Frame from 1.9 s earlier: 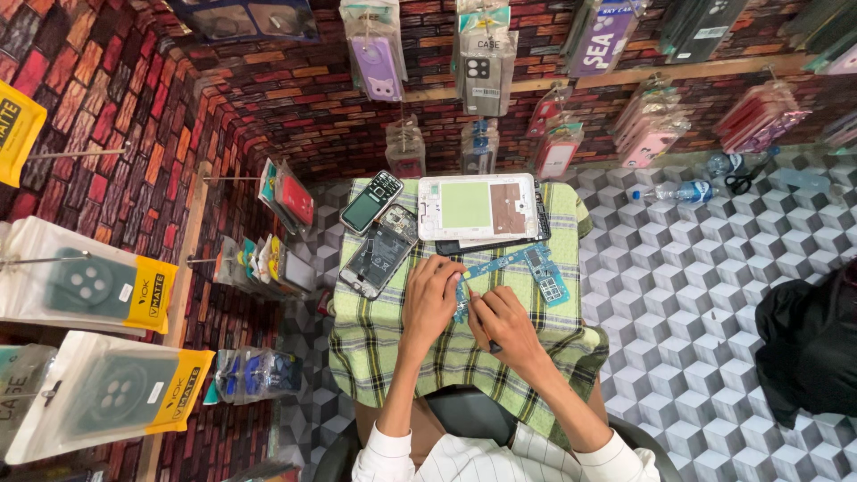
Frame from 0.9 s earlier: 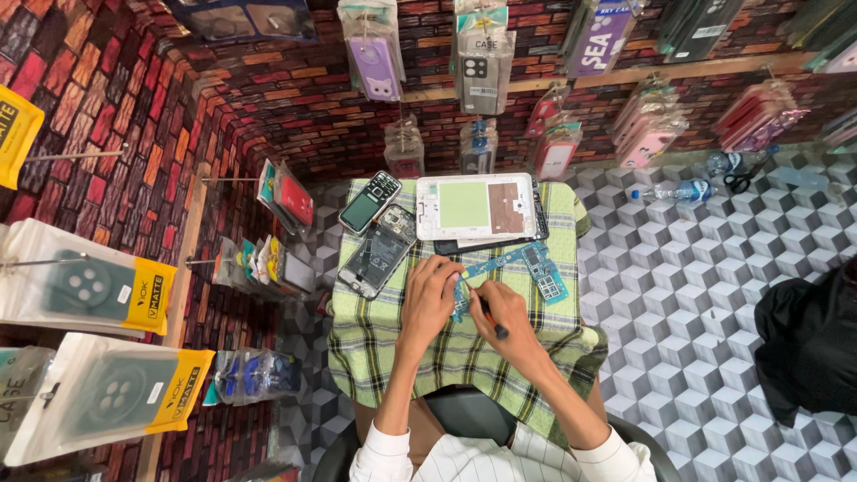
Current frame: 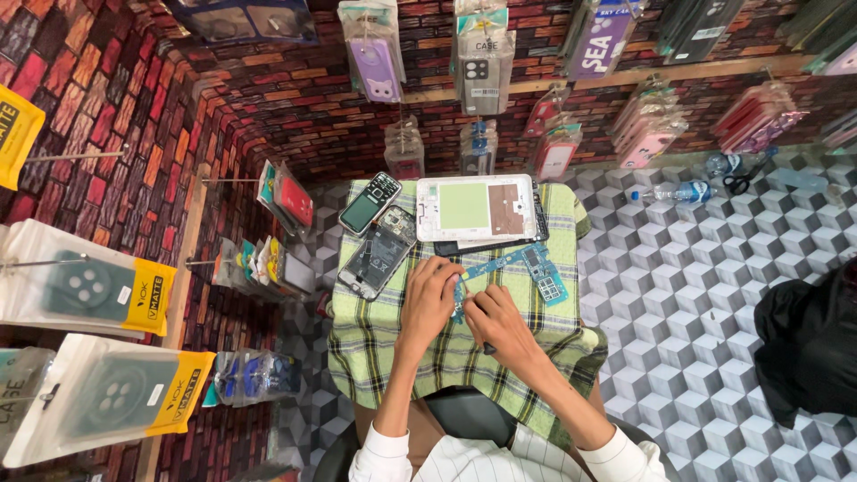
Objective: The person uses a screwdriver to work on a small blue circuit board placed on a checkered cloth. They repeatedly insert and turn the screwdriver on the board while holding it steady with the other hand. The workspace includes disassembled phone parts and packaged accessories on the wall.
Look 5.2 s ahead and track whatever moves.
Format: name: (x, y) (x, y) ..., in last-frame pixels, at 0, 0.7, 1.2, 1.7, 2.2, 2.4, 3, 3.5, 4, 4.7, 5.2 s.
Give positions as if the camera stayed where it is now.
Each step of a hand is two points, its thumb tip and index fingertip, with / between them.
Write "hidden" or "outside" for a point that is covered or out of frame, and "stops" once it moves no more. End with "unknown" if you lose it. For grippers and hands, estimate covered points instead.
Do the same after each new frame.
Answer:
black and orange screwdriver: (478, 321) (481, 314) (497, 300) (517, 297) (513, 298) (511, 298) (511, 298) (502, 299) (495, 305) (515, 301) (523, 297)
left hand: (454, 277)/(459, 271) (453, 277)/(458, 271) (453, 277)/(458, 272) (454, 276)/(459, 270) (458, 278)/(459, 271) (454, 278)/(459, 271) (452, 277)/(459, 270) (452, 276)/(457, 270) (453, 277)/(458, 271) (468, 287)/(458, 268) (462, 278)/(465, 271)
right hand: (469, 320)/(467, 305) (468, 306)/(471, 300) (474, 291)/(481, 295) (493, 280)/(495, 287) (489, 281)/(492, 289) (488, 283)/(489, 289) (486, 282)/(490, 292) (480, 288)/(483, 288) (477, 291)/(485, 293) (492, 283)/(496, 288) (497, 278)/(496, 278)

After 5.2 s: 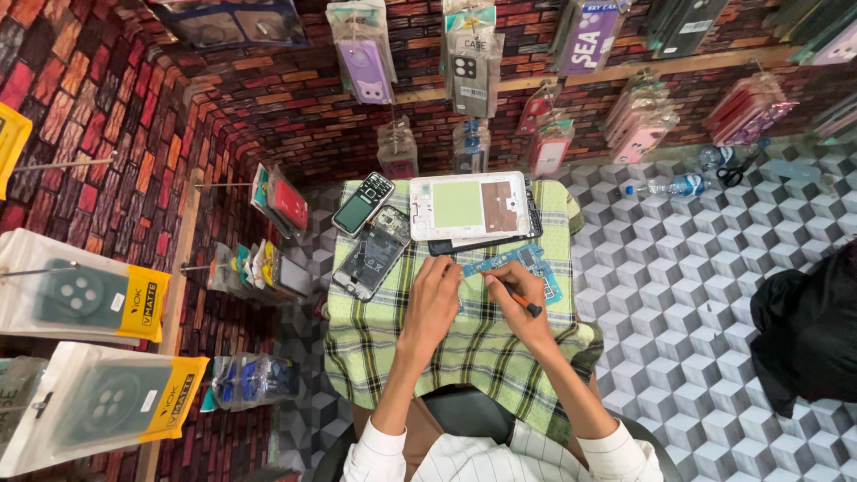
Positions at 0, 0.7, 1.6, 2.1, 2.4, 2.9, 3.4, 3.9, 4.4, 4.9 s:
black and orange screwdriver: (517, 297) (499, 306) (483, 313) (497, 298) (497, 300) (479, 315) (500, 291) (493, 302) (475, 314) (489, 304)
right hand: (490, 279)/(489, 279) (482, 298)/(486, 292) (473, 307)/(476, 301) (479, 290)/(484, 291) (476, 292)/(484, 290) (467, 307)/(473, 302) (479, 282)/(485, 286) (473, 289)/(483, 292) (467, 312)/(466, 297) (471, 291)/(479, 291)

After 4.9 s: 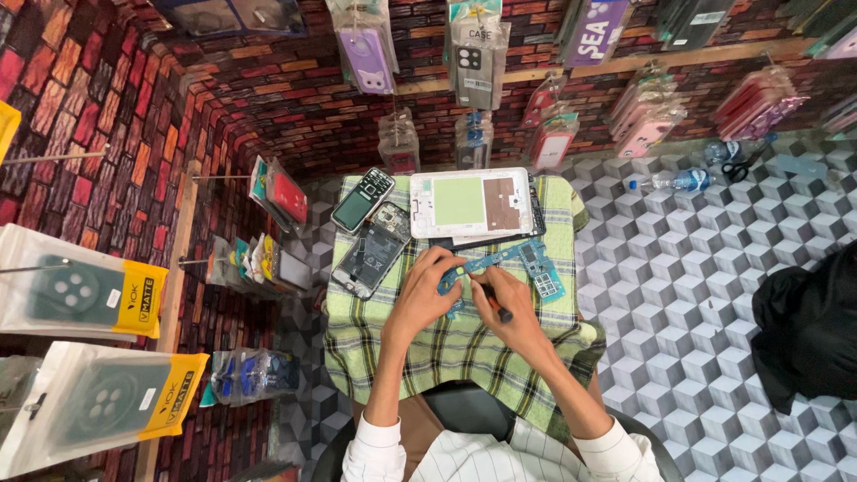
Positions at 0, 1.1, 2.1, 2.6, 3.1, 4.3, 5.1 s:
black and orange screwdriver: (490, 299) (501, 295) (501, 295) (501, 295) (499, 298) (503, 292) (503, 270)
right hand: (472, 285)/(480, 285) (481, 282)/(488, 288) (482, 281)/(488, 288) (483, 281)/(489, 287) (480, 282)/(487, 288) (483, 281)/(483, 272) (480, 264)/(481, 271)

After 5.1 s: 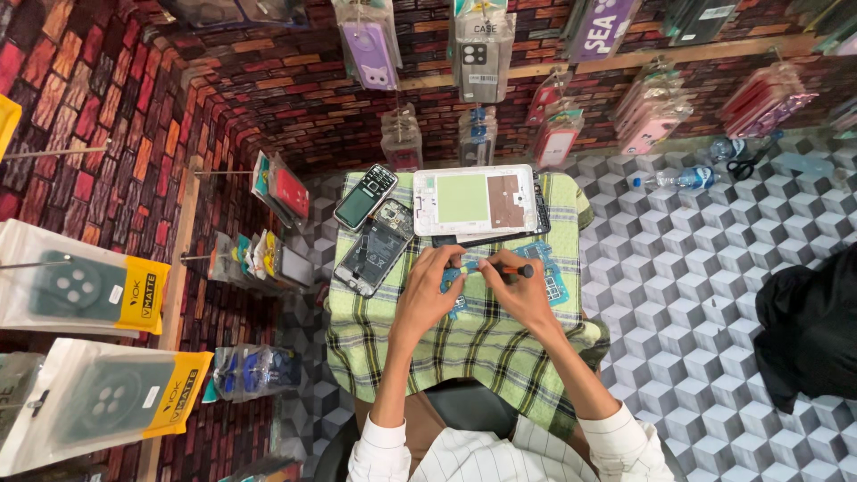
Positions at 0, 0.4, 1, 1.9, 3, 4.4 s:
black and orange screwdriver: (506, 269) (508, 270) (501, 270) (507, 270) (508, 269) (487, 267)
blue circuit board: (517, 254) (518, 254) (516, 254) (516, 254) (517, 269) (516, 275)
right hand: (483, 262)/(484, 270) (485, 263)/(486, 271) (481, 265)/(484, 273) (484, 261)/(485, 272) (486, 259)/(483, 244) (482, 263)/(483, 254)

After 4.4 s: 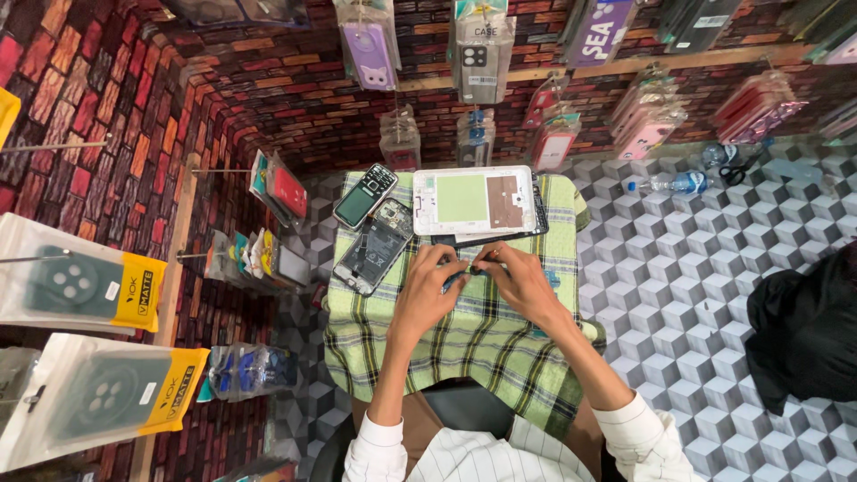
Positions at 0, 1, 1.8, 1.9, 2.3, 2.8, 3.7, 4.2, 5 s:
black and orange screwdriver: (487, 268) (484, 267) (481, 267) (482, 267) (480, 266) (476, 267) (480, 261) stops
right hand: (483, 263)/(483, 255) (477, 261)/(481, 253) (477, 258)/(481, 250) (478, 257)/(484, 251) (475, 261)/(481, 254) (476, 264)/(481, 257) (475, 269)/(476, 259) (471, 274)/(466, 259) (469, 274)/(468, 265)

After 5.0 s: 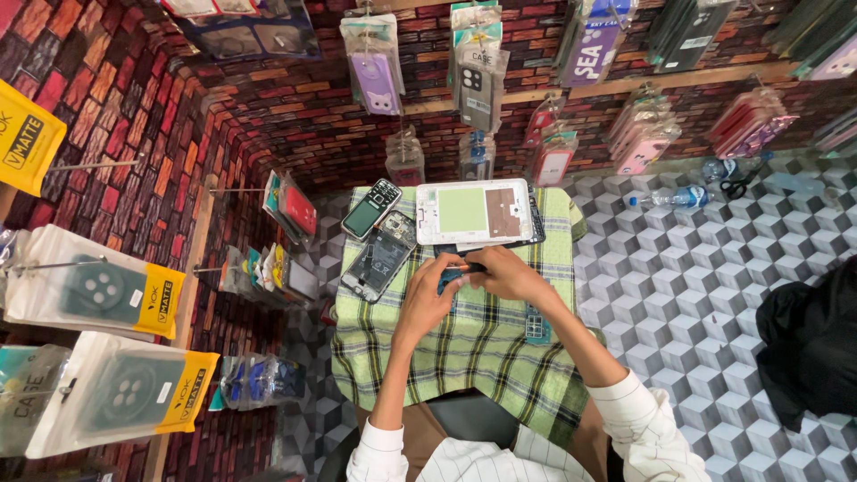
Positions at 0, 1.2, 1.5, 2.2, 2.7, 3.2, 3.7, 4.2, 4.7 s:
black and orange screwdriver: (474, 268) (500, 289) (492, 298) (476, 300) (474, 296) stops
blue circuit board: (516, 284) (514, 278) (512, 278) (511, 273) (513, 271) (511, 268) stops
right hand: (469, 281)/(469, 272) (509, 302)/(504, 281) (497, 311)/(495, 292) (476, 315)/(482, 301) (478, 314)/(476, 294) (472, 306)/(478, 299) (478, 309)/(476, 292) (472, 302)/(477, 299) (481, 307)/(476, 291)

